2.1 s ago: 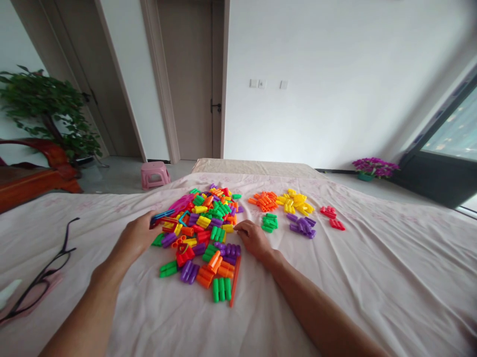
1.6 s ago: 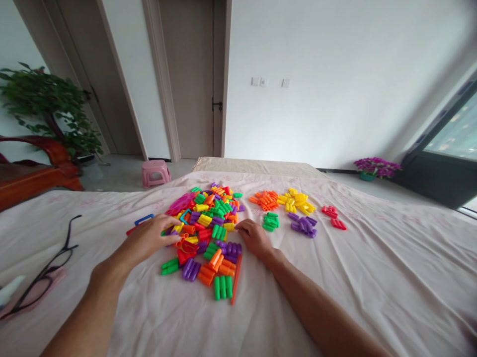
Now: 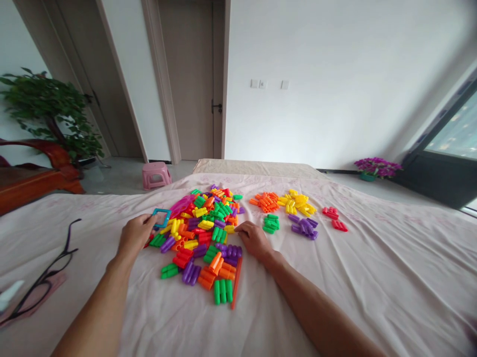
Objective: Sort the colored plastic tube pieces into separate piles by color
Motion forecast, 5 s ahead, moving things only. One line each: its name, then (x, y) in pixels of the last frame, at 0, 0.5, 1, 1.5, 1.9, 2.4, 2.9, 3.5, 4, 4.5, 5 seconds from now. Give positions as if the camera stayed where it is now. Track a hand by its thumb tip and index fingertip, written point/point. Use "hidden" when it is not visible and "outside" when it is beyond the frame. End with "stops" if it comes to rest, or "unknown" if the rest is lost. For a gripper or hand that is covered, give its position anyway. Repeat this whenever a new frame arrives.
light blue square frame: (160, 218) (140, 229) stops
purple tube piece: (234, 252) (233, 250) (270, 214) hidden hidden hidden hidden hidden hidden hidden hidden
purple tube piece: (231, 262) (231, 262) (231, 262) (231, 262) (231, 256) (265, 219) hidden hidden hidden hidden hidden
purple tube piece: (222, 250) (222, 250) (222, 250) (222, 250) (222, 250) (222, 250) (222, 250) (225, 251) (262, 217) (295, 219) hidden
left hand: (157, 216)/(157, 222) (132, 226)/(130, 233) (133, 228)/(128, 230) stops
right hand: (241, 233)/(233, 232) (229, 259)/(226, 242) (266, 219)/(266, 209) (275, 222)/(271, 217) (235, 263)/(232, 254) (267, 223)/(265, 221) (309, 214)/(307, 216) (229, 265)/(221, 248) (261, 222)/(263, 218) (311, 218)/(312, 219) (246, 265)/(241, 257)

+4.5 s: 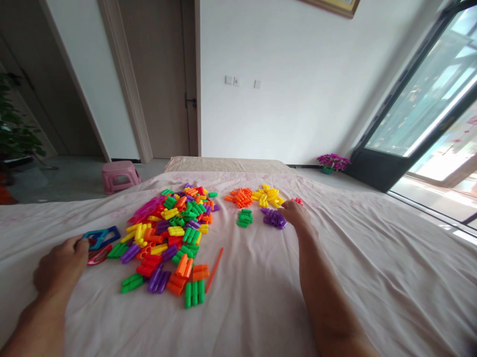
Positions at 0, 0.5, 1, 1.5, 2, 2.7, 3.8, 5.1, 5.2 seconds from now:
orange tube piece: (200, 272) (200, 272) (200, 272) (217, 228) (228, 201) (228, 201) hidden hidden hidden
orange tube piece: (185, 266) (185, 266) (185, 266) (185, 266) (185, 266) (200, 240) hidden hidden hidden
green tube piece: (190, 250) (190, 250) (190, 250) (190, 250) (190, 250) (190, 250) (190, 251) (244, 214) (244, 214)
right hand: (280, 209)/(281, 209) (219, 261)/(214, 253) (209, 263)/(205, 257) (221, 231)/(221, 229) (235, 214)/(229, 207) (202, 243)/(203, 238) (181, 275)/(179, 255) (189, 265)/(191, 247) (185, 272)/(188, 250)

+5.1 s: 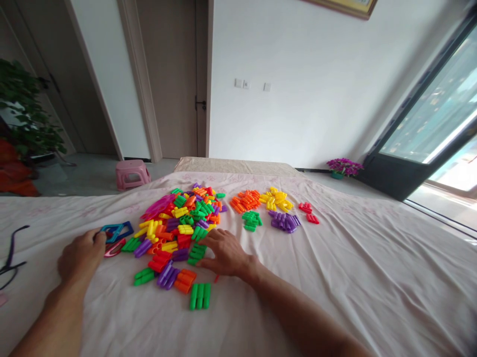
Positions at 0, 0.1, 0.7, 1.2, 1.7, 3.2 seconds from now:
green tube piece: (196, 256) (196, 256) (207, 256) (211, 254) (210, 248) (216, 239)
right hand: (197, 264)/(199, 246) (193, 270)/(197, 249) (210, 265)/(208, 249) (213, 265)/(208, 249) (232, 228)/(225, 225) (216, 248)/(216, 233)

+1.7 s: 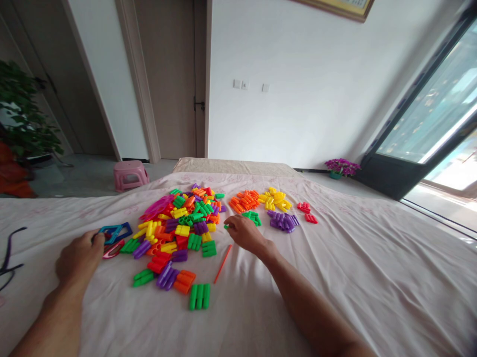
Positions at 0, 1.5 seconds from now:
green tube piece: (209, 249) (215, 240)
right hand: (231, 228)/(225, 225) (215, 249)/(215, 234)

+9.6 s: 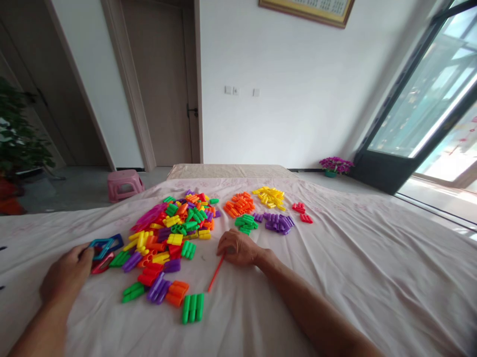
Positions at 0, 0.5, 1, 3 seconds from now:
thin orange stick: (217, 271) (214, 245) (203, 243) hidden
right hand: (225, 256)/(218, 256) (229, 246)/(226, 247) (218, 245)/(216, 248) (221, 245)/(212, 245)

